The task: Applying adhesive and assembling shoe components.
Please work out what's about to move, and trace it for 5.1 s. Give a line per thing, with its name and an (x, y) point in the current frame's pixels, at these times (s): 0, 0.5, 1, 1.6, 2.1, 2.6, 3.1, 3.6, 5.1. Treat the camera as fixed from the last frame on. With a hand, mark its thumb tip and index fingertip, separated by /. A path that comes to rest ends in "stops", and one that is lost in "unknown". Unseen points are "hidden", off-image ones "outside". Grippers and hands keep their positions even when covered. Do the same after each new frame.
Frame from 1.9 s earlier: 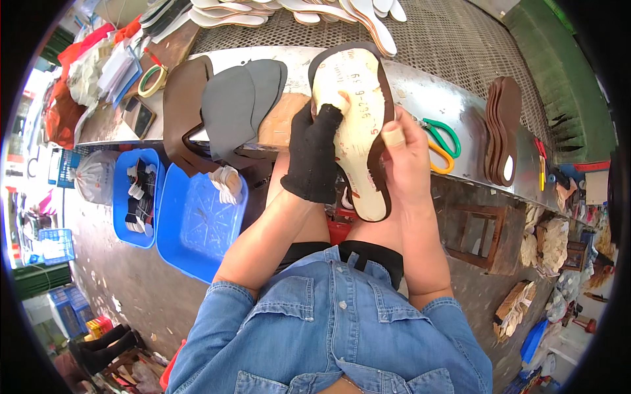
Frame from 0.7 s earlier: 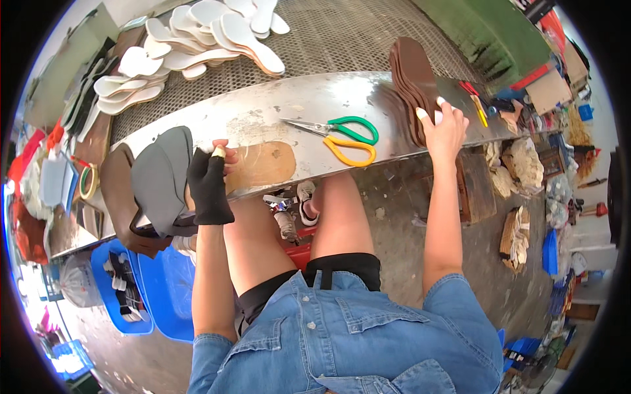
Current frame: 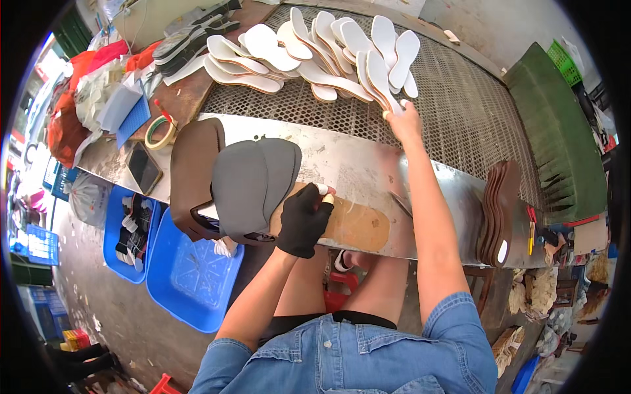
white insole: (382, 81) (361, 156) (406, 178) (392, 139) stops
white insole: (365, 77) (338, 162) (328, 165) (351, 154) stops
white insole: (404, 57) (404, 57) (404, 57) (404, 57) (397, 50) (404, 53) (439, 52) (378, 112) (363, 113)
white insole: hidden hidden hidden hidden hidden hidden (452, 61) (417, 128) (427, 135)
white insole with printed cream underside: (385, 41) (385, 41) (385, 41) (385, 41) (385, 41) (385, 41) (385, 41) (385, 41) (406, 37)
left hand: (327, 199)/(324, 195) (333, 99)/(342, 92) (299, 98)/(313, 99) (328, 86)/(317, 72) (331, 122)/(324, 94) (336, 119)/(328, 92) (338, 121)/(334, 101) (364, 89)/(360, 87) (351, 105)/(344, 89)
right hand: (383, 114)/(402, 101) (365, 199)/(384, 176) (449, 146)/(458, 128) (406, 96)/(412, 90) (385, 66)/(406, 66) (394, 66)/(405, 71) (457, 63)/(448, 65) (428, 159)/(418, 142) (424, 60)/(422, 61)

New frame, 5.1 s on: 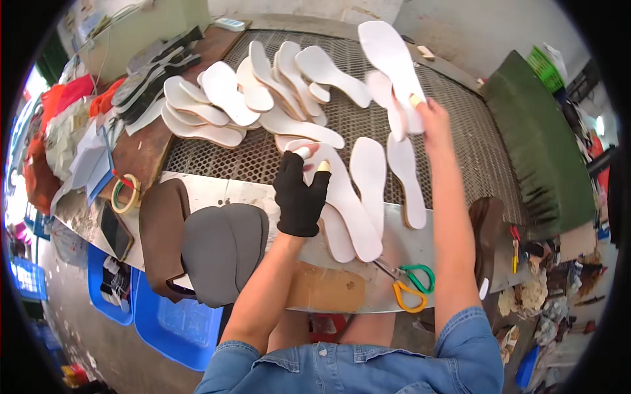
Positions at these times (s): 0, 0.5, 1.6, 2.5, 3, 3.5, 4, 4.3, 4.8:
white insole: (386, 103) (376, 183) (344, 281) stops
white insole with printed cream underside: (396, 74) (450, 187) (418, 314) (408, 258) (395, 233) (412, 278) (385, 282) (375, 266) (353, 355)
left hand: (332, 166)/(324, 147) (387, 198)/(374, 186) (408, 298)/(407, 270) (372, 272)/(363, 250) (282, 237)/(273, 217) (379, 222)/(367, 205) (309, 229)/(316, 213) (210, 232)/(198, 218) (358, 316)/(364, 276)
right hand: (414, 99)/(412, 99) (438, 211)/(439, 213) (457, 300)/(460, 285) (408, 260)/(403, 250) (396, 236)/(402, 229) (409, 284)/(422, 259) (391, 290)/(400, 266) (385, 272)/(391, 252) (388, 319)/(390, 310)

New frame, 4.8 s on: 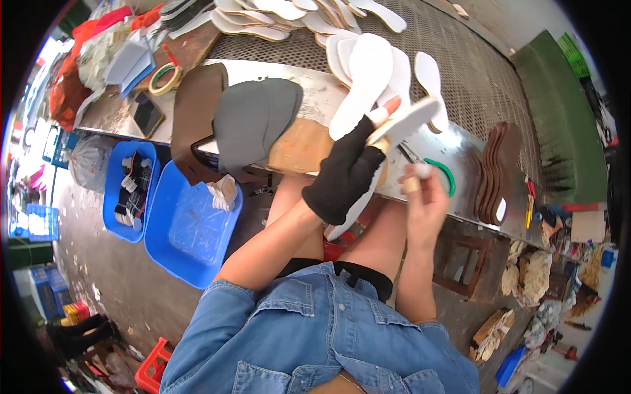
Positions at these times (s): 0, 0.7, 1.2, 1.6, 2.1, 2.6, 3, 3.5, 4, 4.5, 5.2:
white insole with printed cream underside: (380, 158) (412, 150) (393, 192) (387, 166) (390, 129) (369, 187) (372, 140) (381, 133) (382, 132) (383, 122) (382, 181)
left hand: (382, 143)/(387, 107) (384, 178)/(411, 133) (397, 174)/(398, 141) (379, 170)/(392, 130) (366, 157)/(388, 110) (376, 147)/(383, 125) (373, 142)/(376, 124) (371, 149)/(379, 118) (371, 151)/(381, 117) (372, 143)/(377, 118) (373, 136)/(394, 139)
right hand: (410, 178)/(411, 170) (423, 159)/(421, 151) (413, 151)/(417, 153) (407, 146)/(407, 147) (409, 132)/(406, 132) (395, 133)/(400, 137) (392, 129)/(399, 122) (392, 135)/(399, 137) (401, 134)/(409, 132) (389, 131)/(395, 131) (435, 175)/(446, 160)

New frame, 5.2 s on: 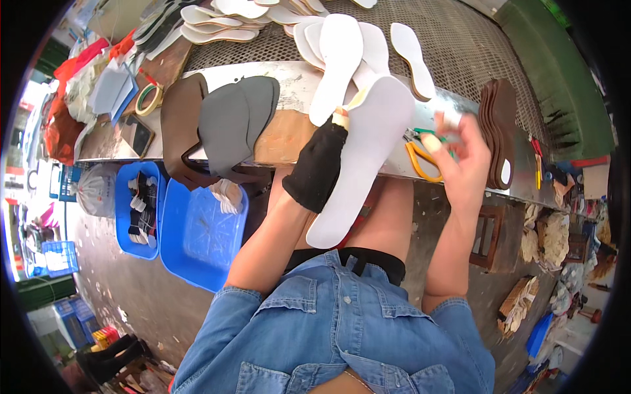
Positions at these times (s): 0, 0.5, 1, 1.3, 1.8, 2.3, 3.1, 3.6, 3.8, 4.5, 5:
white insole with printed cream underside: (365, 158) (370, 175) (352, 164) (368, 118) (374, 79) (374, 79) (374, 79) (374, 79) (374, 79) (374, 79) (399, 112)
gray leather piece: (225, 126) (225, 126) (225, 126) (225, 126) (225, 126) (270, 145) (332, 154) (321, 147) (256, 139) (226, 123) (226, 123)
gray and brown leather piece: hidden hidden hidden hidden hidden (280, 153) (342, 164) (345, 133) (387, 141) (369, 114) (321, 145)
left hand: (341, 113)/(370, 112) (364, 140)/(366, 124) (334, 101)/(338, 112) (295, 89)/(294, 82) (213, 135)/(195, 130) (257, 139)/(250, 116) (337, 149)/(330, 140) (332, 156)/(321, 141) (203, 136)/(210, 115) (321, 144)/(317, 97) (289, 127)/(304, 120)
right hand: (419, 142)/(428, 124) (375, 123)/(389, 121) (387, 126)/(379, 112) (359, 132)/(363, 118) (481, 235)/(497, 187) (330, 153)/(338, 120) (356, 155)/(352, 141) (361, 152)/(358, 146) (454, 145)/(449, 132) (364, 160)/(366, 150) (396, 104)/(410, 90)

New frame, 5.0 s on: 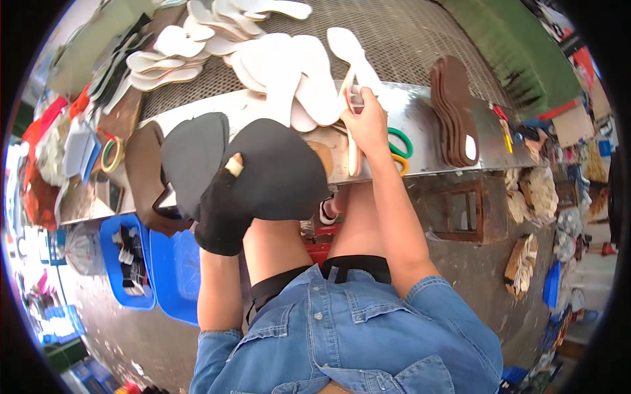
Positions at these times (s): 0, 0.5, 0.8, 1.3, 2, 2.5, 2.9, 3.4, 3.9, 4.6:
white insole with printed cream underside: (350, 118) (313, 175) (294, 176) (287, 164) (291, 133) (316, 139) (324, 146) (317, 148) (306, 151) (305, 156)
gray and brown leather piece: (276, 169) (281, 130) (268, 145) (278, 133) (263, 132) (277, 134) (301, 138) (305, 138) (280, 133) (349, 136)
left hand: (241, 159)/(256, 148) (251, 127)/(270, 125) (256, 137)/(269, 130) (254, 131)/(269, 130) (280, 158)/(294, 139) (308, 165)/(303, 151) (306, 181)/(289, 173) (308, 174)/(299, 168) (287, 145)/(287, 132) (285, 153)/(304, 145)
right hand: (348, 109)/(360, 92) (348, 193)/(341, 163) (325, 194)/(318, 168) (323, 208)/(319, 193) (328, 174)/(324, 172) (339, 156)/(330, 131) (355, 147)/(339, 121) (345, 144)/(328, 119) (328, 164)/(317, 138) (328, 167)/(318, 143)

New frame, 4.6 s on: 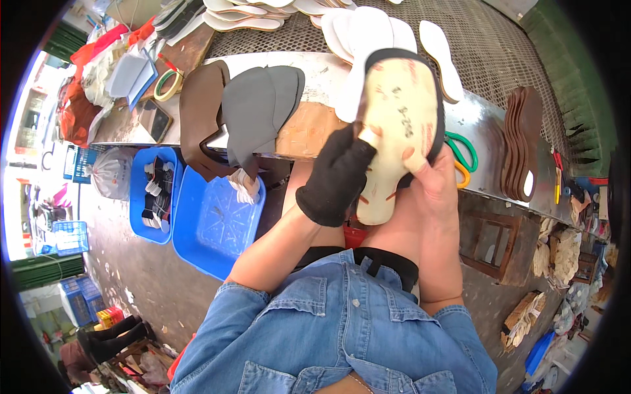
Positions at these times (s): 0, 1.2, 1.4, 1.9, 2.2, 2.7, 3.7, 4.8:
white insole with printed cream underside: (396, 133) (383, 125) (383, 133) (384, 132) (382, 155) (387, 188) (328, 96) (339, 144)
gray and brown leather piece: (434, 128) (430, 116) (421, 134) (405, 146) (401, 163) (427, 185) (347, 153) (362, 158)
left hand: (369, 124)/(385, 123) (382, 134)/(382, 113) (380, 136)/(387, 120) (377, 135)/(382, 119) (382, 155)/(385, 118) (382, 190)/(385, 131) (319, 98)/(323, 82) (334, 137)/(351, 125)
right hand: (404, 153)/(398, 126) (410, 138)/(419, 147) (422, 123)/(401, 148) (404, 144)/(393, 143) (448, 128)/(450, 112) (486, 133)/(490, 113) (408, 157)/(411, 145) (397, 143)/(403, 118)

